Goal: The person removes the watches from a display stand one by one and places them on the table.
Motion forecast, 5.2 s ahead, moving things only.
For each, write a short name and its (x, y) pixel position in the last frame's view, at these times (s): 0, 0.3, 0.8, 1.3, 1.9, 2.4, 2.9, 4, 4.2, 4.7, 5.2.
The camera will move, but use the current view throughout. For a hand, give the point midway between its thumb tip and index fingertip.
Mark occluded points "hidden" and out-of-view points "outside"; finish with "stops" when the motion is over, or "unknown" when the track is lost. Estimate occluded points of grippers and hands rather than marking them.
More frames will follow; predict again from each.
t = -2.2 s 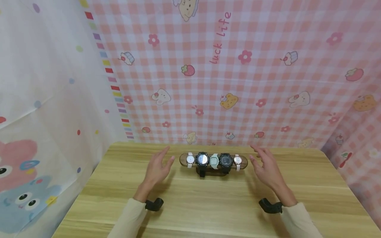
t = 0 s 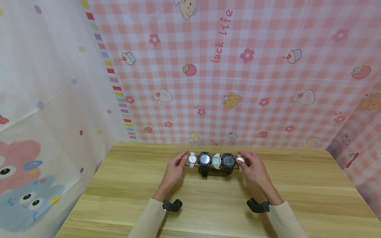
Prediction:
white and rose-gold watch: (240, 161) (241, 161) (243, 161) (245, 162) (250, 162) (253, 163) (261, 169) (258, 191) (257, 192) (255, 194) (252, 194)
right hand: (235, 155) (235, 155) (238, 155) (240, 155) (244, 154) (246, 156) (254, 161) (250, 182) (249, 184) (246, 186) (244, 187)

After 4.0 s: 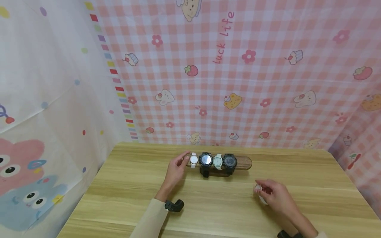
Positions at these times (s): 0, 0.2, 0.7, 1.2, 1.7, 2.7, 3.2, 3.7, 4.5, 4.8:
right hand: (251, 183) (250, 185) (247, 187) (245, 188) (245, 188) (249, 166) (239, 158) (231, 156) (226, 156) (226, 156)

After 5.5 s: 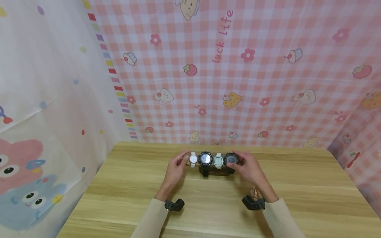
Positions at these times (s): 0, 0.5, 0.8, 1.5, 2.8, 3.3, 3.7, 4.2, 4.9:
chunky black digital watch: (232, 161) (235, 161) (238, 161) (246, 162) (251, 161) (256, 162) (255, 164) (249, 172) (240, 185)
right hand: (228, 155) (232, 156) (235, 155) (242, 155) (246, 154) (250, 155) (249, 158) (242, 165) (232, 177)

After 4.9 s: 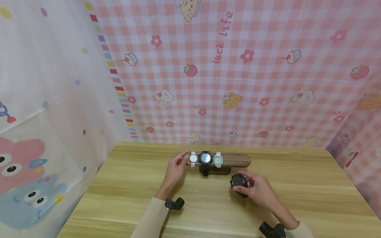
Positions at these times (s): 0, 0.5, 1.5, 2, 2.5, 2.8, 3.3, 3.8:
chunky black digital watch: (239, 184) (238, 187) (235, 190) (235, 190) (235, 190) stops
right hand: (231, 177) (230, 179) (228, 184) (226, 184) (226, 183) (228, 177) (226, 165) (217, 159)

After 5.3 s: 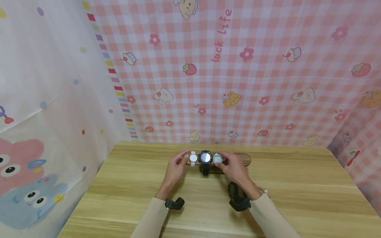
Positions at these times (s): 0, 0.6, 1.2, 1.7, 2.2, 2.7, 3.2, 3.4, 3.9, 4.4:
mint green digital watch: (217, 159) (220, 159) (228, 158) (235, 159) (240, 158) (245, 158) (247, 157) (245, 158) (228, 167) (213, 181)
right hand: (214, 156) (216, 156) (224, 155) (231, 155) (236, 155) (240, 155) (243, 154) (240, 155) (223, 164) (208, 177)

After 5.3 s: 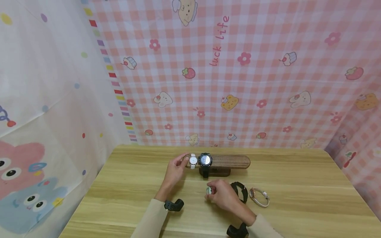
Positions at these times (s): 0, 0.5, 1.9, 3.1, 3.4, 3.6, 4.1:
right hand: (204, 187) (204, 190) (238, 154) stops

